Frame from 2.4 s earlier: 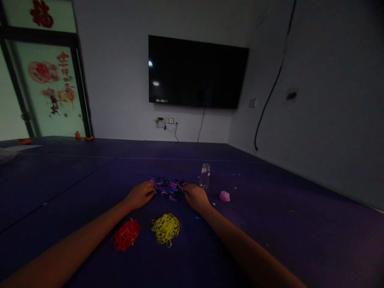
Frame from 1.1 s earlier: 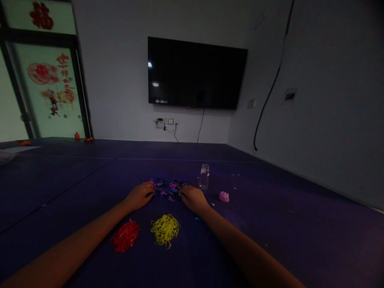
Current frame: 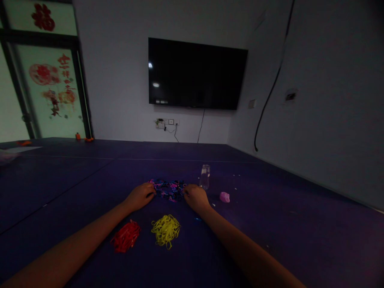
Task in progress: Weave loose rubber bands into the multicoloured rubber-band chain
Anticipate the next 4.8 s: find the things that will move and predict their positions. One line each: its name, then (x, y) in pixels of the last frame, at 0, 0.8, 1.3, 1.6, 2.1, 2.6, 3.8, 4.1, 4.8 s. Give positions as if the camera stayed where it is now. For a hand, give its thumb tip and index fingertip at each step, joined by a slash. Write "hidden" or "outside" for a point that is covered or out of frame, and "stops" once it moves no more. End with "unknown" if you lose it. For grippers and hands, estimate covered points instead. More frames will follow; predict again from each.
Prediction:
right hand: (187, 194)/(184, 194) (185, 194)/(183, 195) (180, 194)/(178, 194) (178, 200)/(168, 198) (179, 199)/(170, 196) (175, 203)/(173, 205) (175, 202)/(177, 203) stops

